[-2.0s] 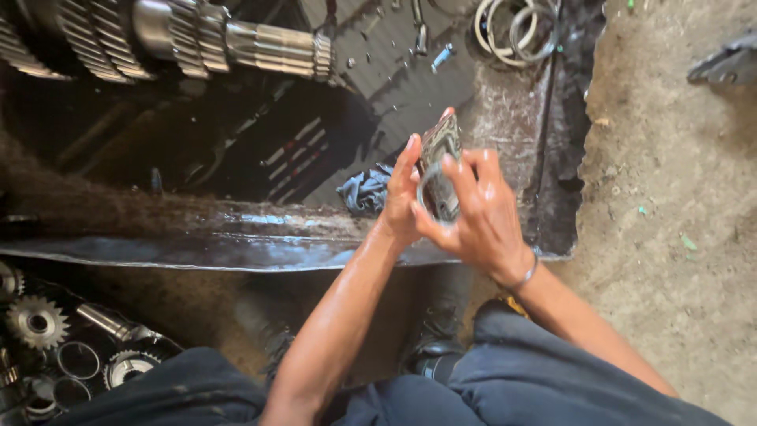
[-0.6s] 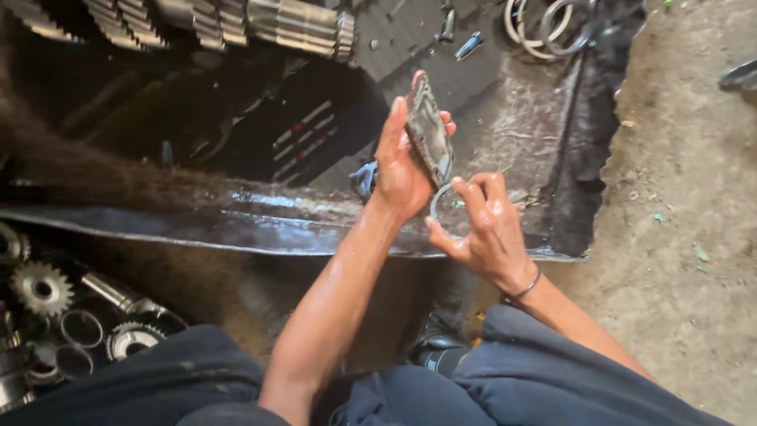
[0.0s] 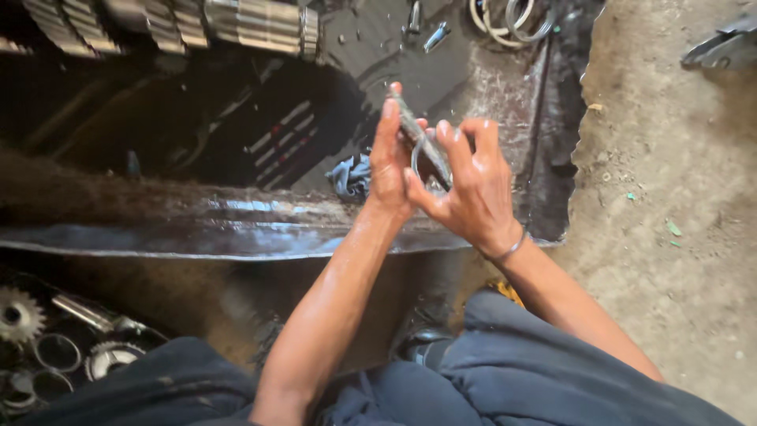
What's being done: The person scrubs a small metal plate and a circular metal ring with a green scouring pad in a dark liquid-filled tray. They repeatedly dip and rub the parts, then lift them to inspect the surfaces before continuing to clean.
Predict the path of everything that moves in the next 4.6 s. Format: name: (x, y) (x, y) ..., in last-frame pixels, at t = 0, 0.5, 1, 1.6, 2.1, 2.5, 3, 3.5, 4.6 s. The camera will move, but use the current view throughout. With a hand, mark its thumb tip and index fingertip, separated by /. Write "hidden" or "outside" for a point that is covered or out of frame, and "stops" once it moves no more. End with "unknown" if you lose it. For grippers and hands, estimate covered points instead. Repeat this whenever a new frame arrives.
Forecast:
rectangular metal cover plate: (420, 140) (396, 132) (377, 120) (377, 122) (385, 133) (388, 134) (400, 140) (391, 141) (392, 141)
thin metal ring: (434, 163) (446, 198) (447, 188) (434, 192) (430, 198) (428, 201) (406, 205) (414, 209) (420, 209)
left hand: (382, 113)/(397, 89) (346, 103)/(380, 79) (312, 99)/(352, 70) (295, 122)/(370, 73) (331, 111)/(386, 95) (368, 112)/(395, 108) (393, 136)/(430, 136) (387, 136)/(413, 131) (395, 124)/(417, 136)
right hand: (424, 191)/(452, 146) (420, 202)/(450, 156) (425, 203)/(454, 158) (413, 208)/(436, 156) (406, 211)/(430, 161) (401, 213)/(426, 164) (389, 223)/(405, 175) (394, 223)/(409, 173) (400, 226)/(412, 174)

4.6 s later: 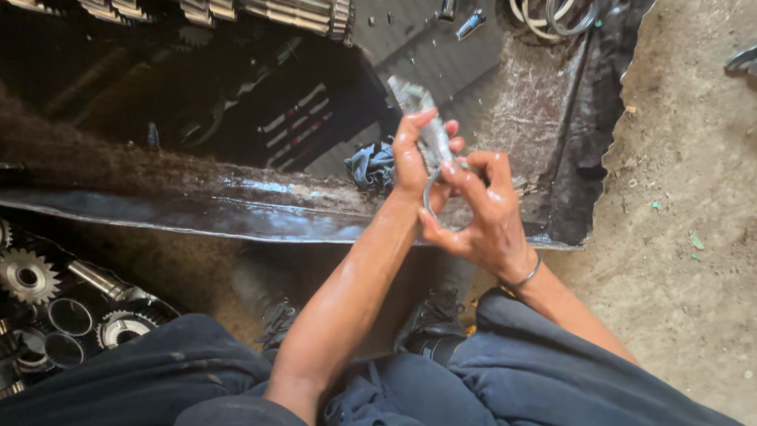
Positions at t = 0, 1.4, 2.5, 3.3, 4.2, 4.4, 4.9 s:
rectangular metal cover plate: (423, 127) (385, 100) (353, 81) (365, 86) (393, 87) (400, 91) (425, 101)
thin metal ring: (450, 199) (501, 127) hidden (505, 83) (501, 127) (490, 134) (465, 182)
left hand: (430, 109)/(450, 124) (417, 87)/(369, 64) (355, 126)/(330, 68) (310, 63)/(377, 41) (373, 72)/(407, 44) (374, 70)/(417, 46) (378, 66)/(451, 63)
right hand: (425, 214)/(446, 162) (475, 128)/(492, 108) (399, 131)/(402, 87) (517, 74)/(510, 47) (495, 120)/(500, 97) (474, 138)/(491, 98) (436, 194)/(466, 88)

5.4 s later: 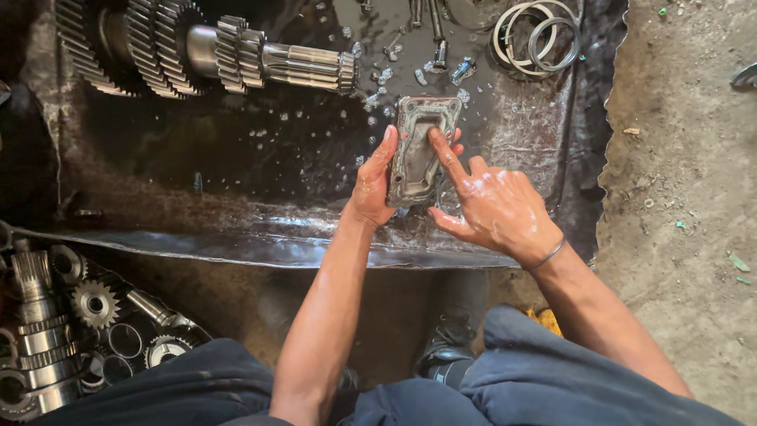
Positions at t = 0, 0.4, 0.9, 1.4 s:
rectangular metal cover plate: (422, 150) (414, 145) (419, 148) (401, 142)
thin metal ring: (450, 210) (446, 214) (438, 222) (444, 216)
left hand: (387, 127)/(440, 121) (373, 120)/(432, 111) (376, 122)/(438, 116) (359, 122)/(418, 106)
right hand: (433, 218)/(437, 131) (428, 233)/(420, 156) (419, 239)/(409, 155) (426, 235)/(412, 174)

